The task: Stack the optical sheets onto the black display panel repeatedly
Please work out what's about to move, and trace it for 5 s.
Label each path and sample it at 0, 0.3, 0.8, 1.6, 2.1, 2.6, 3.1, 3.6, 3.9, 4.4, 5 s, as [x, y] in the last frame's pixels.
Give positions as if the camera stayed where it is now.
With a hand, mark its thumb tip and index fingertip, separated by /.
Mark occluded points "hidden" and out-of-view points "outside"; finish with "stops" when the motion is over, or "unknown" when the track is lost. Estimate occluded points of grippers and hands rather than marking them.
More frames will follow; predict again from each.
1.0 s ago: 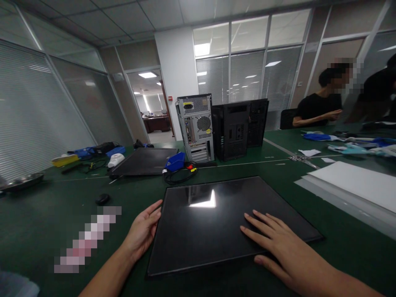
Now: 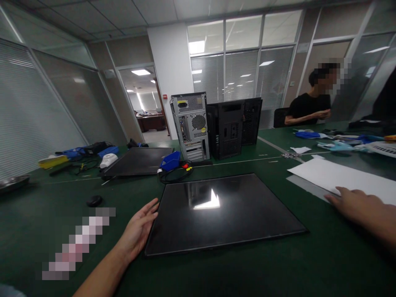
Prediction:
black display panel: [217, 210] [216, 210] [202, 218] [211, 246] hidden hidden hidden hidden hidden hidden hidden
white opaque sheet: [350, 180] [352, 180] [297, 200] [217, 207] [212, 211] [212, 207] [217, 209] [218, 209] [210, 209] [216, 208] hidden
frosted translucent sheet: [312, 187] [312, 187] [312, 187] [312, 187] [312, 187] [312, 187] [346, 182] [332, 185] [288, 196] [249, 202] [219, 207]
right hand: [328, 195]/[338, 193] [336, 195]/[339, 197] [277, 223]/[267, 214] [272, 223]/[262, 213] [270, 227]/[257, 215] [278, 219]/[264, 205] [327, 194]/[333, 187] [296, 200]/[289, 190] [272, 233]/[256, 218] [286, 202]/[280, 194] [276, 214]/[269, 198]

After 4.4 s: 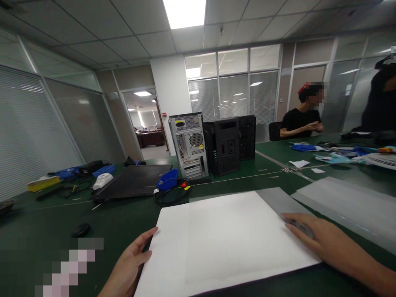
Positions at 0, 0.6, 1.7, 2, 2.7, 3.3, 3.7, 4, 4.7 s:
frosted translucent sheet: [254, 231] [220, 243] [217, 247] [215, 250] [207, 252] [187, 256] hidden hidden hidden
frosted translucent sheet: [353, 206] [353, 206] [352, 205] [353, 205] [298, 234] [269, 232] [239, 236] [226, 246] [217, 244]
right hand: [293, 228]/[286, 217] [285, 244]/[274, 222] [318, 214]/[316, 197] [332, 216]/[334, 211] [284, 262]/[270, 245] [296, 229]/[299, 212] [289, 236]/[285, 218] [287, 245]/[275, 220] [286, 247]/[275, 219]

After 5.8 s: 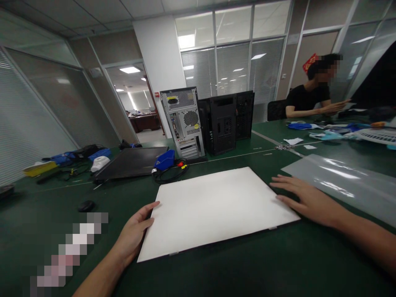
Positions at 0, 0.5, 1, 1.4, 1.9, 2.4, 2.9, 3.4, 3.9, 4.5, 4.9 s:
frosted translucent sheet: [212, 208] [211, 209] [210, 210] [200, 211] [198, 211] [176, 215] hidden hidden hidden hidden hidden
glossy clear sheet: [343, 181] [343, 180] [313, 186] [278, 194] [278, 195] [248, 200] [247, 200] [233, 202] [221, 206] [208, 210] [209, 210]
right hand: [283, 201]/[274, 185] [312, 184]/[314, 179] unknown

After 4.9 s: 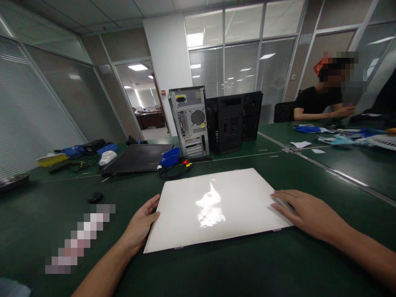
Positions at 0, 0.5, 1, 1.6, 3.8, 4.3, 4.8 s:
glossy clear sheet: [218, 206] [218, 207] [218, 206] [218, 207] hidden hidden [371, 183]
left hand: [163, 212]/[161, 195] [163, 212]/[162, 196] [162, 213]/[161, 195] [158, 208]/[161, 196] [161, 208]/[162, 198] [163, 209]/[164, 200] [163, 205]/[168, 200]
right hand: [278, 209]/[272, 197] [279, 209]/[272, 197] [278, 229]/[261, 201] [279, 234]/[261, 219] unknown

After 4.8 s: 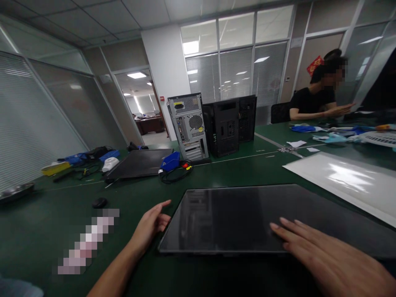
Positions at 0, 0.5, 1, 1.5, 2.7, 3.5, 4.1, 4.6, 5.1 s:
black display panel: [266, 219] [217, 209] [221, 212] [219, 209] [217, 211] [217, 212] hidden hidden hidden
frosted translucent sheet: hidden hidden hidden hidden [336, 178] [336, 178] [330, 175] [276, 192] [233, 205]
glossy clear sheet: [346, 178] [346, 178] [334, 171] hidden [237, 200] [216, 206] [213, 208] [196, 211] hidden
left hand: [166, 206]/[170, 201] [162, 216]/[160, 197] [170, 211]/[169, 201] [165, 210]/[164, 201] [166, 209]/[166, 199] [166, 216]/[166, 200] stops
right hand: [298, 262]/[275, 245] [262, 219]/[249, 199] [316, 180]/[329, 178] unknown

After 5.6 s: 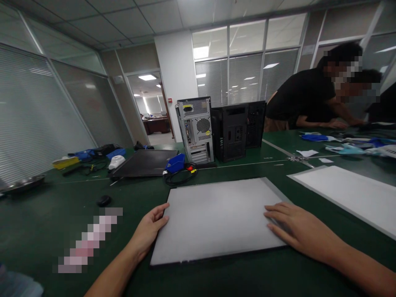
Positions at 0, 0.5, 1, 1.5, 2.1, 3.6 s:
frosted translucent sheet: [351, 193] [351, 193] [349, 190] [289, 211] [246, 214] [225, 218]
frosted translucent sheet: [226, 218] [227, 218] [225, 218] [198, 223] hidden hidden
right hand: [274, 230]/[264, 215] [288, 215]/[277, 201] [331, 197]/[335, 201] [278, 232]/[263, 218] [284, 216]/[278, 206] [282, 228]/[270, 217]

